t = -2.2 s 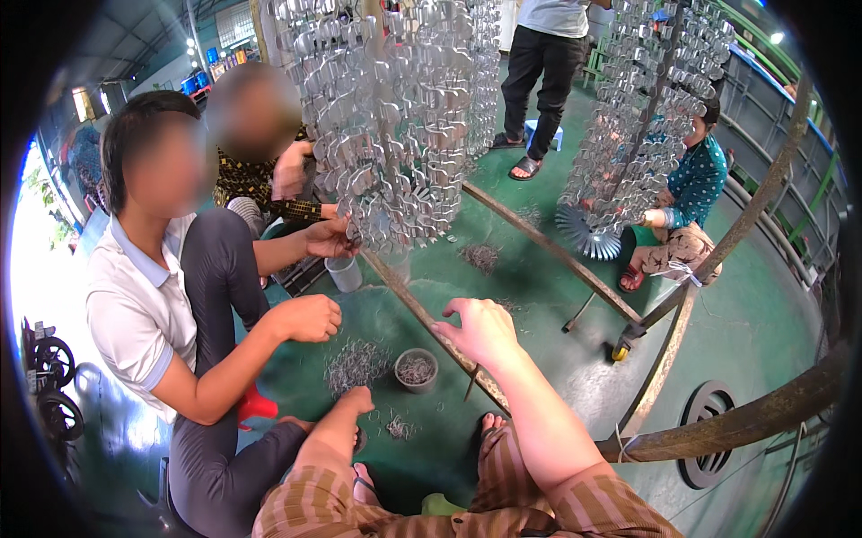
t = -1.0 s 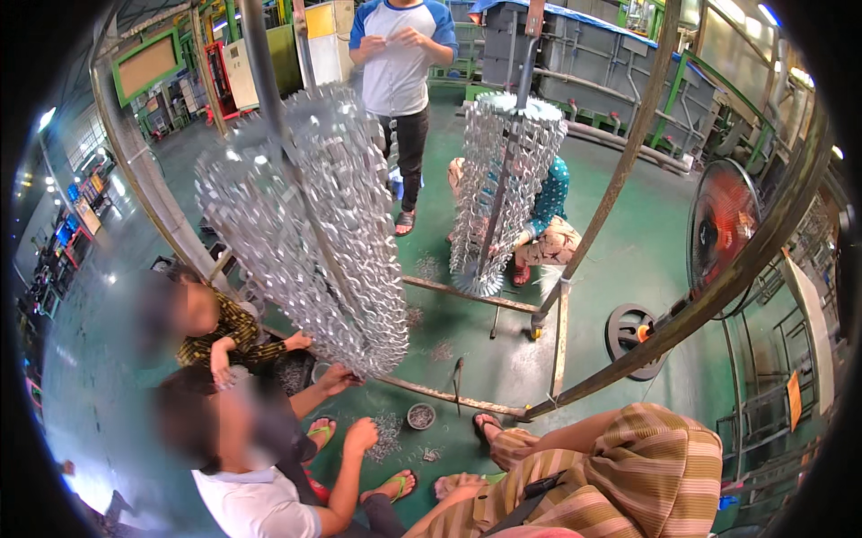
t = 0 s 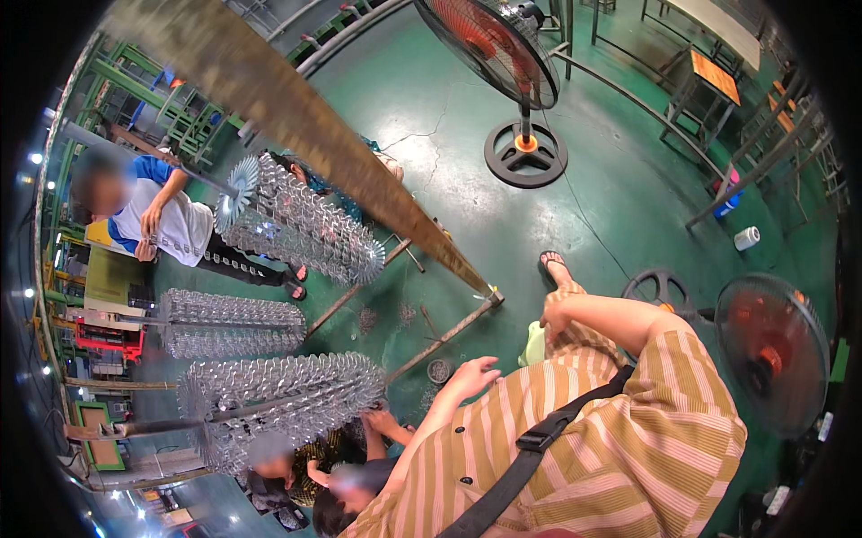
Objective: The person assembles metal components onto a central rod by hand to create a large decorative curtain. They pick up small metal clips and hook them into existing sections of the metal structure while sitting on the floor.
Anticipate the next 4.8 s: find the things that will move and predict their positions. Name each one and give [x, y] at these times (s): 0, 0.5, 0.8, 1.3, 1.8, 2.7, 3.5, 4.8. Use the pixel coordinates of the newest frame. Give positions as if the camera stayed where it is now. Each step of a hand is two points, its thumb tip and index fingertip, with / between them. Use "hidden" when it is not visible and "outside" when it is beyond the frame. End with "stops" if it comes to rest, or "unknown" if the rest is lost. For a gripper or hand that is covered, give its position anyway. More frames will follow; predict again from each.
left hand: [496, 373]/[493, 361] [514, 234]/[505, 230] [415, 155]/[398, 158] [285, 69]/[259, 74] [295, 78]/[263, 77] [295, 29]/[257, 57] [223, 96]/[222, 100] [262, 195]/[266, 189]
right hand: [547, 345]/[543, 331] [555, 212]/[551, 205] [510, 192]/[504, 187] [437, 171]/[445, 173] [390, 169]/[392, 167] [361, 125]/[363, 126] [354, 81]/[358, 81] [217, 211]/[219, 214]

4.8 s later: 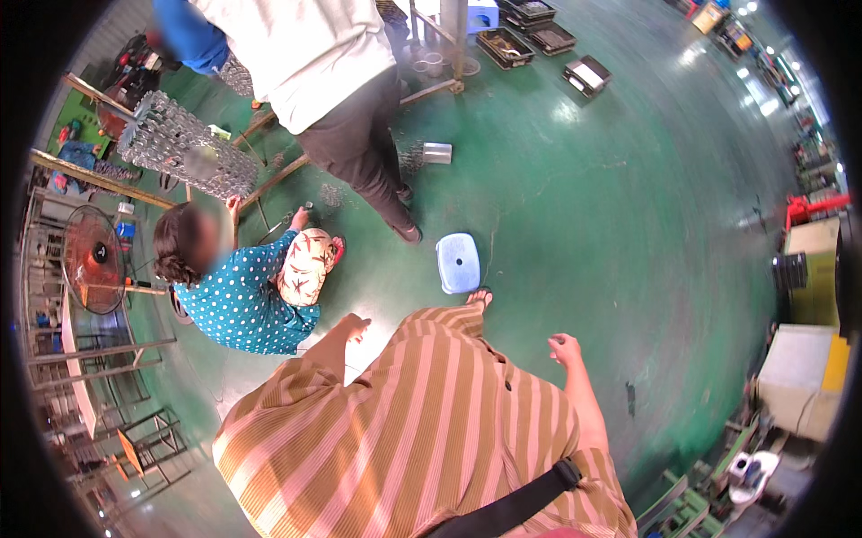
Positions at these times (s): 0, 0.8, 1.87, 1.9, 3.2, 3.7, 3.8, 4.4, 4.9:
small blue plastic stool: [458, 262] [458, 262] [459, 253] [456, 252] [489, 139] stops
left hand: [372, 318]/[366, 331] [421, 67]/[413, 72] [461, 263]/[454, 269] [457, 268]/[450, 274] [497, 168]/[495, 170] [502, 169]/[496, 170] [501, 169]/[498, 170] [497, 168]/[497, 171] [500, 174]/[500, 178]
right hand: [548, 342]/[553, 338] [561, 105]/[559, 104] [479, 90]/[470, 84] [476, 90]/[467, 84] [418, 91]/[414, 85] [414, 92]/[409, 87] stops

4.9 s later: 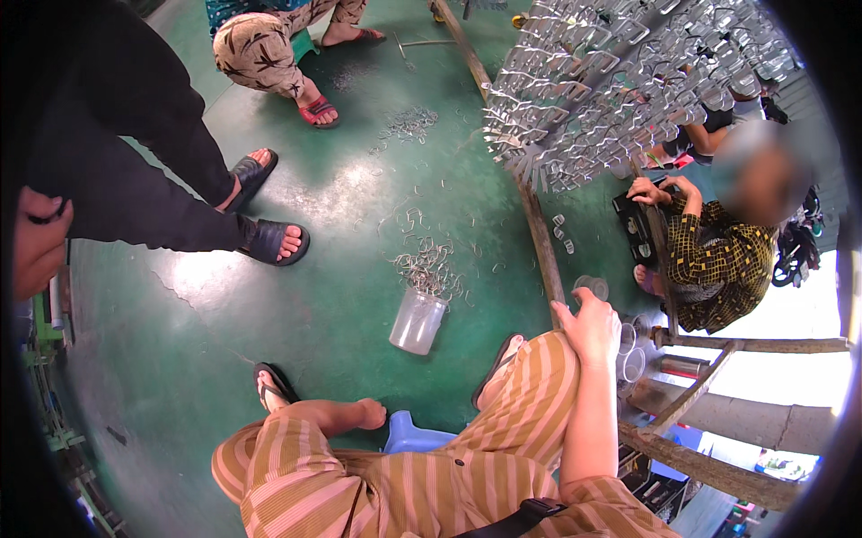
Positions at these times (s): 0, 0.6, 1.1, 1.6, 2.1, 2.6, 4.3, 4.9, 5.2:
silver metal buckle clip: hidden hidden [539, 205] [517, 168] [519, 163] [518, 166] [529, 157] [531, 156] [526, 151]
small wire hook: hidden [443, 269] [495, 223] [513, 173] hidden hidden [500, 158] [517, 158] [511, 156]
left hand: [379, 418]/[375, 415] [439, 280]/[436, 282] [483, 230]/[483, 229] [515, 159]/[518, 165] [520, 165]/[520, 173] [515, 167]/[518, 169] [491, 165]/[491, 159] [512, 162]/[508, 159] [509, 163]/[505, 159]
right hand: [558, 304]/[577, 294] [543, 281]/[546, 272] [533, 197]/[535, 194] [524, 156]/[537, 153] [517, 152]/[528, 163] [534, 157]/[542, 167] [516, 155]/[526, 157] [525, 160]/[534, 155] [519, 156]/[528, 150]

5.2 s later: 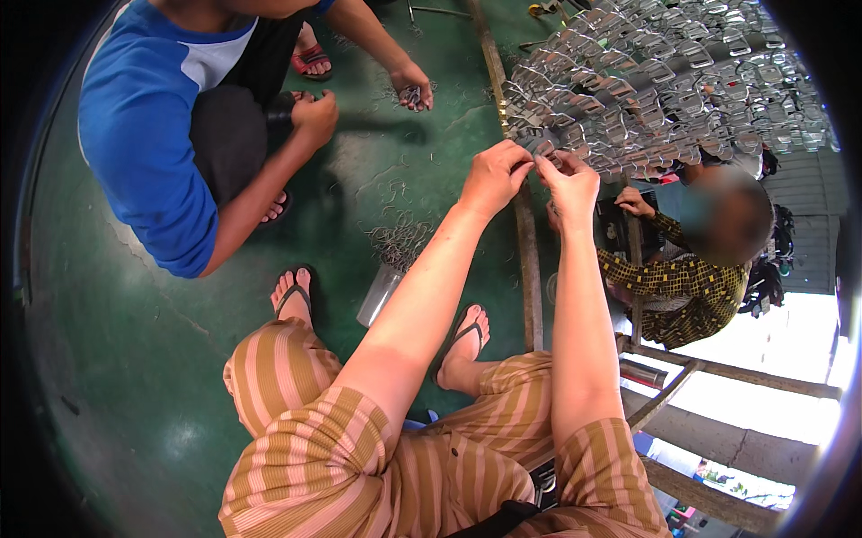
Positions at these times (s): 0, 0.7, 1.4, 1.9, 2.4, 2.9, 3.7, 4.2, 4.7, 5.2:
small wire hook: hidden hidden hidden hidden hidden hidden [516, 161] [534, 166] hidden hidden
left hand: [531, 166]/[528, 160] [381, 219]/[379, 218] [377, 193]/[371, 192] [375, 189]/[370, 187] [327, 192]/[325, 194] [352, 184]/[351, 186] [510, 167]/[506, 166] [526, 169]/[525, 164] [436, 163]/[429, 160] [445, 98]/[437, 94]

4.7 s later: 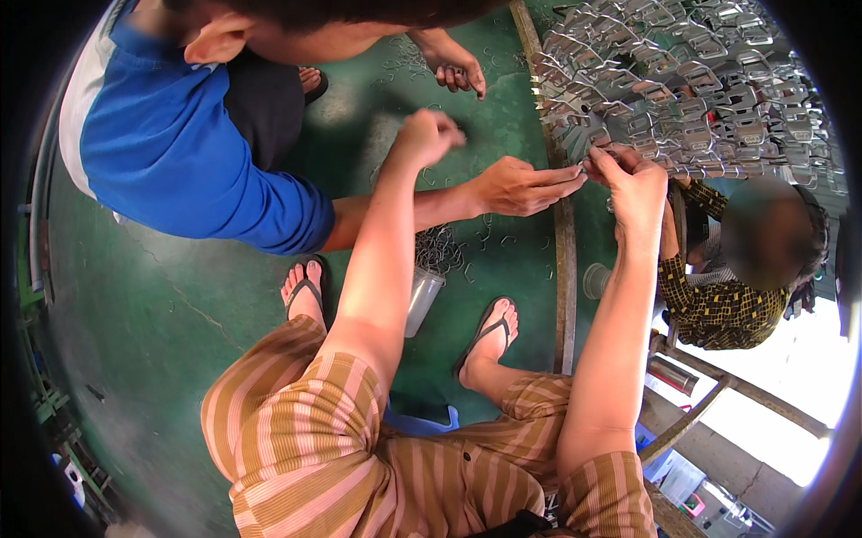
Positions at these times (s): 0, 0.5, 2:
silver metal buckle clip: [598, 140] [603, 143] [587, 155]
left hand: [456, 143]/[448, 139] [464, 64]/[454, 59] [553, 161]/[551, 144]

